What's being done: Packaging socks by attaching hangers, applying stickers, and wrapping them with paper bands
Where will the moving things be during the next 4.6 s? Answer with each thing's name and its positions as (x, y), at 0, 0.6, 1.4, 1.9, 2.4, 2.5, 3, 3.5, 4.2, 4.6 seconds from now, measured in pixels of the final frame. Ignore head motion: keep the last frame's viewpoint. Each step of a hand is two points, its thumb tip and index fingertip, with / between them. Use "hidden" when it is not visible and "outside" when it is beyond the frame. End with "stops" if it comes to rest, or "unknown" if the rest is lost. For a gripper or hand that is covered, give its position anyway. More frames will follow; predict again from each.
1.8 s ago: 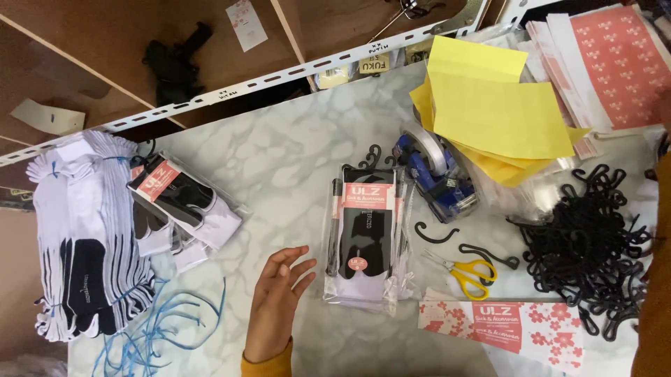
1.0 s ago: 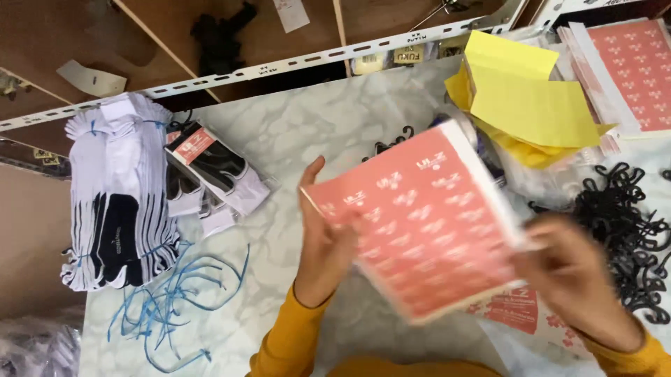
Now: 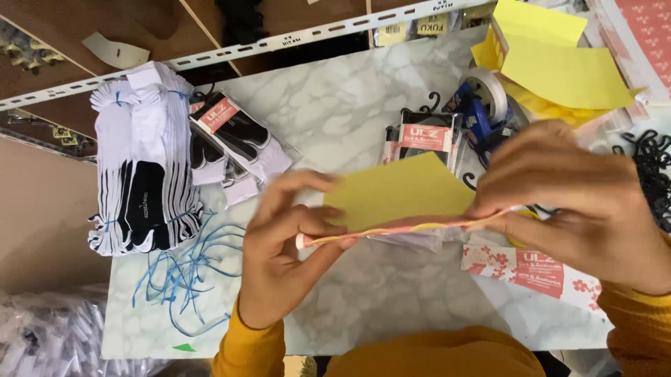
pink sticker sheet: (398, 209) (421, 255) (393, 267) (353, 232) stops
packaged sock pair: (243, 137) (243, 137) (243, 137) (245, 131) (276, 122) (316, 107) (430, 160) (430, 160) hidden hidden
packaged sock pair: (207, 155) (207, 155) (207, 155) (207, 155) (207, 155) (207, 155) (209, 135) (247, 152) (426, 163) (426, 163)
packaged sock pair: (240, 185) (240, 185) (240, 185) (240, 185) (240, 185) (240, 185) (240, 185) (240, 185) (263, 149) (264, 128)
left hand: (351, 231)/(341, 231) (381, 238)/(364, 244) (348, 225)/(362, 247) (258, 140)/(221, 141) (279, 131)/(270, 122) (313, 130)/(307, 109) (262, 125)/(230, 110) (254, 151)/(233, 151) (286, 145)/(260, 122) (276, 149)/(267, 134)
right hand: (472, 220)/(472, 204) (454, 235)/(447, 224) (388, 257)/(368, 211) (418, 211)/(414, 204) (406, 168)/(438, 119) (398, 167)/(437, 104) (445, 148)/(496, 114) (427, 154)/(447, 96) (460, 134)/(481, 69) (421, 150)/(436, 77)

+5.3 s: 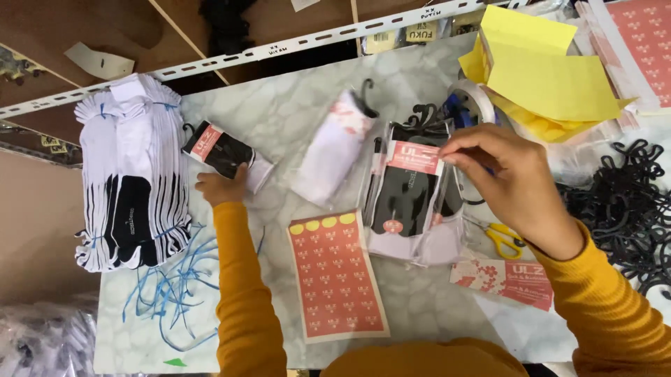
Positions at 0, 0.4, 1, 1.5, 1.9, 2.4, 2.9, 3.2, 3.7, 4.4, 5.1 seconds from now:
pink sticker sheet: (337, 278) (337, 278) (337, 278) (337, 278) (337, 278) (337, 278) (337, 278) (337, 278) (337, 278) (308, 283) (316, 280)
packaged sock pair: (407, 194) (407, 194) (407, 194) (399, 193) (384, 198) (482, 149) (281, 241) hidden hidden hidden hidden
packaged sock pair: (229, 155) (212, 111) (309, 157) (341, 168) (349, 173) (222, 104) (268, 210) (301, 268) hidden hidden hidden
stack of packaged socks: (411, 199) (411, 199) (411, 199) (402, 196) (392, 200) (473, 143) (298, 224) (280, 265) (216, 259) outside (45, 244)
left hand: (244, 164)/(200, 168) (224, 150)/(200, 127) (293, 152)/(280, 152) (339, 164)/(322, 150) (359, 162)/(355, 150) (230, 111)/(223, 104) (260, 215)/(296, 199) (303, 261)/(310, 237) (256, 282)/(283, 275) (262, 314)/(264, 311) (90, 266)/(22, 263)
right hand: (447, 155)/(443, 151) (399, 171)/(388, 167) (455, 197)/(468, 179) (402, 178)/(423, 180) (383, 188)/(427, 172) (497, 156)/(495, 106) (308, 214)/(313, 157) (294, 267)/(308, 184) (374, 194)/(358, 180) (355, 261)/(355, 221) (345, 258)/(352, 216)

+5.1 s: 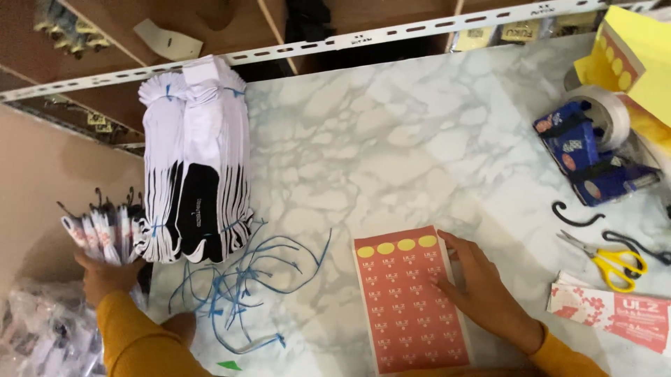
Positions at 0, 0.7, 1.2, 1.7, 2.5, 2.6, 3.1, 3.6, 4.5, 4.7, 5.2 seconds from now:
pink sticker sheet: (410, 302) (419, 223) (327, 105) stops
bundle of white and black socks: (204, 162) (214, 159) (159, 120) (269, 284) (503, 253) (510, 252) (512, 257) (515, 256) (512, 195) (515, 208) (499, 209)
yellow scissors: (609, 261) (609, 261) (609, 261) (607, 262) (631, 266) (623, 240) (530, 178) (542, 190) (590, 221) (601, 222) (626, 248)
blue tie string: hidden hidden hidden hidden (563, 348) (574, 346) (573, 346) (575, 344) (557, 285) (548, 302) (554, 290)
left hand: (145, 258)/(80, 249) (247, 247)/(220, 224) (140, 178)/(134, 167) (228, 124)/(225, 125) (480, 207)/(443, 173) (488, 189)/(465, 154) (503, 148)/(504, 147) (504, 159)/(498, 155) (519, 199)/(464, 171) (508, 179)/(484, 164) (485, 221)/(453, 195)
right hand: (435, 277)/(441, 230) (450, 196)/(442, 186) (493, 227)/(490, 186) (644, 284)/(647, 273) (641, 286)/(634, 275) (627, 271)/(608, 268) (541, 170)/(508, 198) (545, 184)/(529, 215) (568, 215)/(570, 204) (558, 218)/(570, 197) (596, 235)/(579, 224)

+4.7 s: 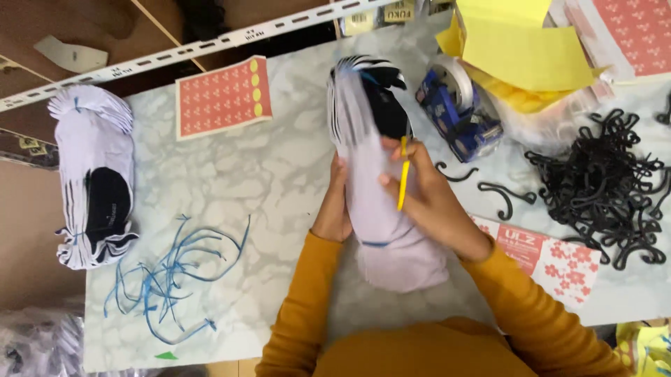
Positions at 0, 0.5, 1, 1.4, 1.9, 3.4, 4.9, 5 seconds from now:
bundle of white and black socks: (380, 173) (371, 179) (375, 153) (378, 159) (381, 164) (369, 180) (371, 187) (370, 193)
yellow scissors: (404, 171) (429, 190) (428, 268) (423, 276) (423, 280) (495, 204) stops
blue tie string: (375, 244) (386, 234) (395, 225) (396, 228) (392, 237) (354, 260) (315, 260) (228, 223)
left hand: (350, 146)/(351, 138) (353, 187)/(338, 169) (373, 233)/(374, 226) (393, 239)/(394, 223) (392, 242)/(386, 238) (339, 151)/(356, 147) (263, 272)/(271, 254) (179, 267)/(179, 259)
right hand: (379, 172)/(394, 155) (417, 183)/(414, 178) (434, 279)/(411, 287) (426, 285)/(408, 297) (421, 285)/(413, 304) (366, 193)/(358, 149) (361, 216)/(353, 196) (364, 218)/(354, 198)

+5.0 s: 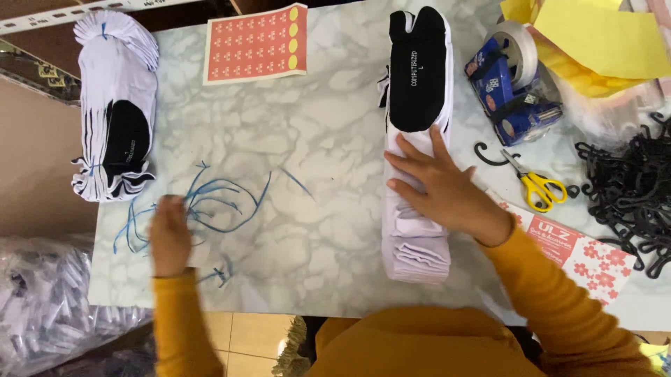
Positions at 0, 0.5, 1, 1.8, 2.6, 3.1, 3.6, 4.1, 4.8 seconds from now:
bundle of white and black socks: (417, 145) (438, 127) stops
yellow scissors: (536, 186) (536, 186) (536, 186) (536, 186) (536, 186) (536, 186) (535, 168) (473, 226) (473, 226)
blue tie string: (246, 173) (197, 142) stops
black and white sock pair: (417, 117) (421, 125) (425, 127) (433, 130) (415, 210) stops
black plastic hanger: hidden hidden hidden hidden hidden hidden hidden (538, 181) (377, 103)
left hand: (193, 209)/(194, 202) (402, 157)/(374, 131) (450, 193)/(470, 148) (388, 98)/(440, 139) (418, 148)/(407, 168) (429, 155)/(423, 165) (422, 161)/(423, 164) (419, 159)/(422, 164) (395, 172)/(367, 169)
right hand: (396, 179)/(387, 158) (431, 24)/(437, 10) unknown

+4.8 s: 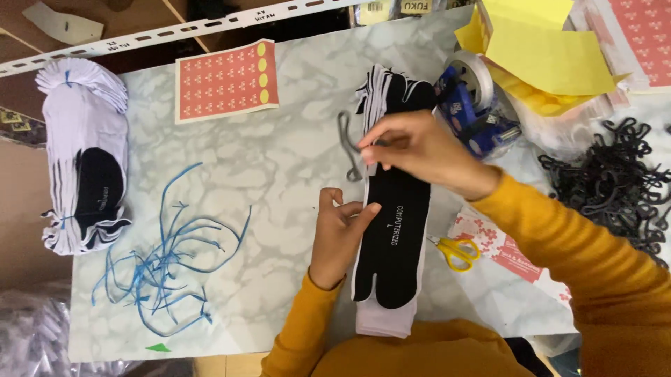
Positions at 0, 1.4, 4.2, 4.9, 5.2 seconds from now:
black and white sock pair: (393, 239) (317, 179) stops
black and white sock pair: (407, 103) (402, 174) (399, 246) (391, 253) (390, 253)
black plastic hanger: (349, 147) (323, 120) stops
black plastic hanger: hidden hidden (522, 183) (462, 188) (466, 178)
left hand: (374, 206)/(347, 204) (389, 173)/(412, 170) (397, 198)/(404, 198) (365, 221)/(368, 203) (364, 219)/(366, 202)
right hand: (371, 159)/(365, 152) (428, 96)/(423, 86) (544, 184)/(540, 172) (467, 198)/(467, 194) (462, 205)/(464, 199)

